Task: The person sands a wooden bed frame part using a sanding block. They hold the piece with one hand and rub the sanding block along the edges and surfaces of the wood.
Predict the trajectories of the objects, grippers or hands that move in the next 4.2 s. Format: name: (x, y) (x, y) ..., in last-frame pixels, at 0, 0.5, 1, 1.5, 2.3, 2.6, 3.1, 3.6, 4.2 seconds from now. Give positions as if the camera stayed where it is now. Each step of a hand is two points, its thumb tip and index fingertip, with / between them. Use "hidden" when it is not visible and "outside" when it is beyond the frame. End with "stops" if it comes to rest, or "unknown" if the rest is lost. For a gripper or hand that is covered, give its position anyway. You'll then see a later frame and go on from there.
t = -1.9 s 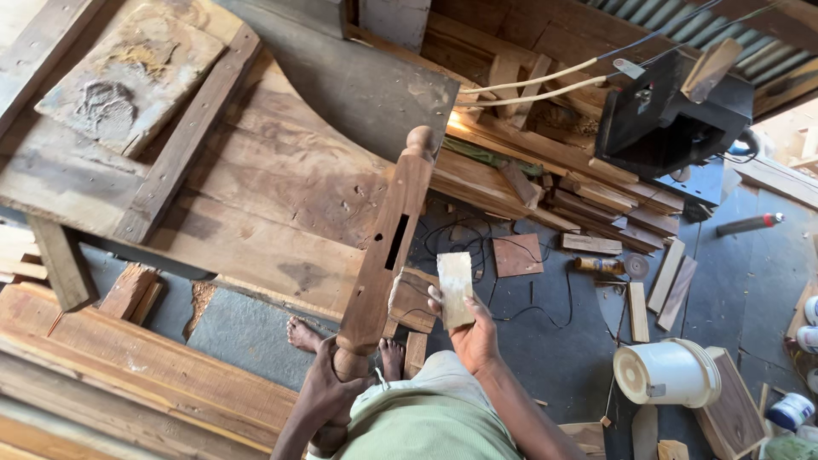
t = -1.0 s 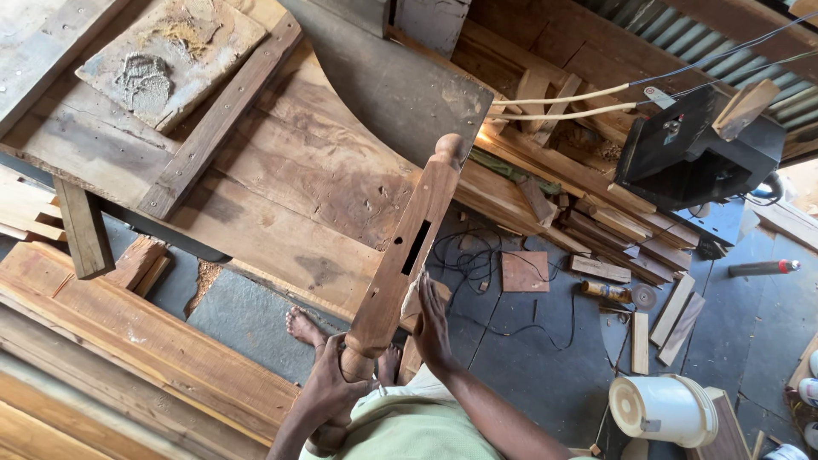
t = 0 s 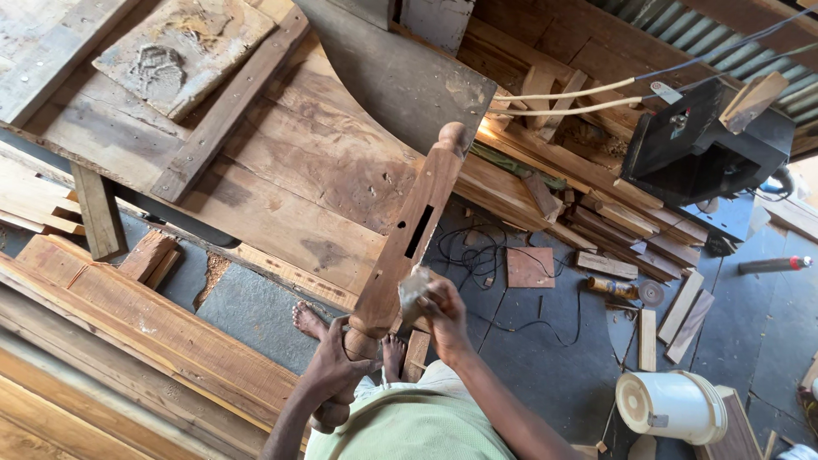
blue and white flat scraper card: (412, 294) (405, 288) (405, 318) (466, 302) (408, 288) (411, 313) (440, 267) (418, 281) (462, 276)
right hand: (418, 301)/(426, 290) (407, 307)/(409, 279) (407, 341)/(407, 312) (466, 321)/(459, 305) (416, 308)/(410, 291) (421, 332)/(412, 314) (428, 301)/(441, 265) (411, 305)/(418, 277) (477, 302)/(474, 275)

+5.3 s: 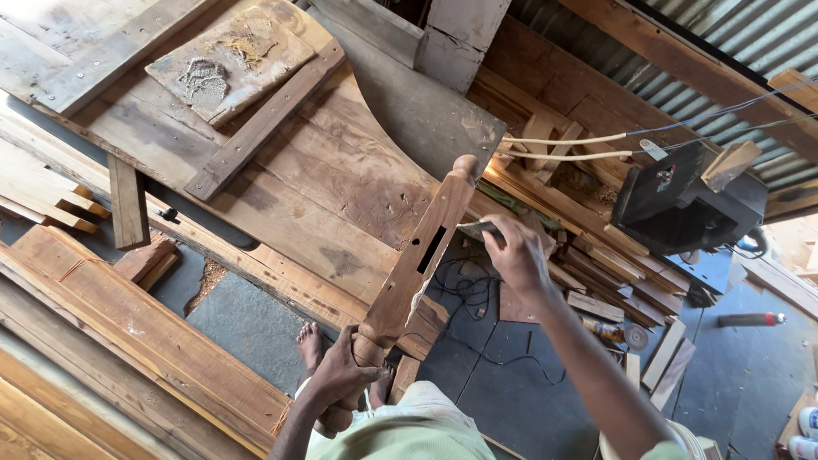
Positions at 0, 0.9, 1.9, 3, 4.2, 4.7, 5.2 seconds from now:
blue and white flat scraper card: (477, 230) (438, 265) (480, 230) (434, 319) (409, 281) (430, 325) (425, 286)
left hand: (382, 372)/(365, 330) (392, 369)/(366, 323) (388, 372)/(367, 331) (395, 390)/(371, 366) (400, 374)/(368, 344) stops
right hand: (483, 233)/(484, 220) (442, 272)/(439, 271) (478, 233)/(476, 237) (441, 312)/(422, 318) (424, 290)/(402, 289) (431, 337)/(412, 324) (427, 288)/(411, 288)

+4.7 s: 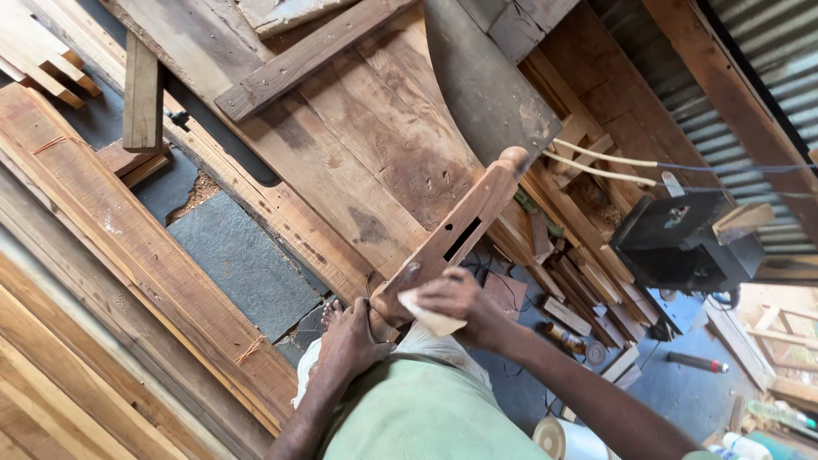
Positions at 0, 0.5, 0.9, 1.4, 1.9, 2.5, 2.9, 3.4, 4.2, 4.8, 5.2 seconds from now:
blue and white flat scraper card: (431, 313) (434, 270) (408, 315) (488, 261) (523, 204) (492, 191) (502, 189) (463, 158) (431, 126) (422, 155) (412, 127)
left hand: (387, 347)/(364, 308) (389, 350)/(359, 309) (400, 343)/(368, 282) (390, 310)/(387, 278) (371, 277)/(369, 278) (352, 278)/(337, 271) (379, 279)/(363, 273) (423, 295)/(372, 256) (225, 118)/(213, 114) outside (289, 18)/outside
right hand: (427, 325)/(413, 308) (436, 273)/(420, 268) (420, 321)/(398, 304) (481, 265)/(475, 261) (520, 206)/(516, 190) (496, 201)/(485, 185) (496, 195)/(490, 193) (464, 161)/(463, 163) (432, 143)/(425, 116) (408, 156)/(413, 161) (396, 148)/(427, 116)

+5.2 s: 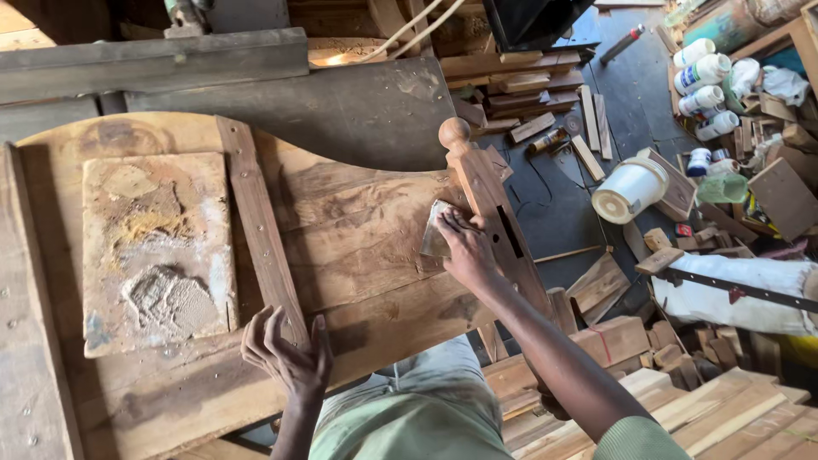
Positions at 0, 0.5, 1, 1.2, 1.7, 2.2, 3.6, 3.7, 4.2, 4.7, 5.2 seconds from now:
blue and white flat scraper card: (437, 230) (459, 214) (444, 220) (430, 228) (440, 217) (474, 222) (461, 206) (459, 215) (455, 199) (466, 225) (431, 233)
left hand: (319, 315)/(275, 307) (319, 306)/(278, 291) (319, 315)/(282, 300) stops
right hand: (447, 253)/(438, 214) (455, 222)/(470, 214) (447, 234)/(437, 209) (440, 253)/(435, 215) (445, 226)/(442, 208) (472, 229)/(485, 234) (458, 219)/(472, 205) (461, 224)/(474, 209) (453, 196)/(469, 201) (457, 229)/(463, 226) (437, 256)/(443, 220)

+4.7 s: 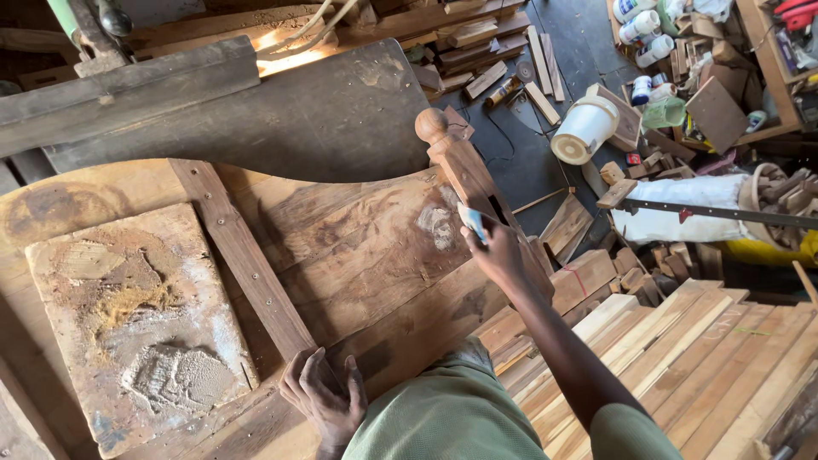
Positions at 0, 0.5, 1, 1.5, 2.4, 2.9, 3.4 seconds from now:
blue and white flat scraper card: (473, 224) (437, 237) (478, 221) (465, 227) (485, 271) (350, 360) (227, 383)
left hand: (350, 361)/(315, 350) (353, 362)/(321, 351) (352, 362)/(319, 352) (346, 360)/(311, 355) (341, 358)/(305, 356) (273, 400)/(151, 445) (262, 414)/outside
right hand: (466, 230)/(469, 224) (447, 258)/(448, 221) (485, 244)/(474, 208) (490, 229)/(454, 213) (514, 295)/(478, 270) (387, 378)/(317, 354) (271, 357)/(222, 371)

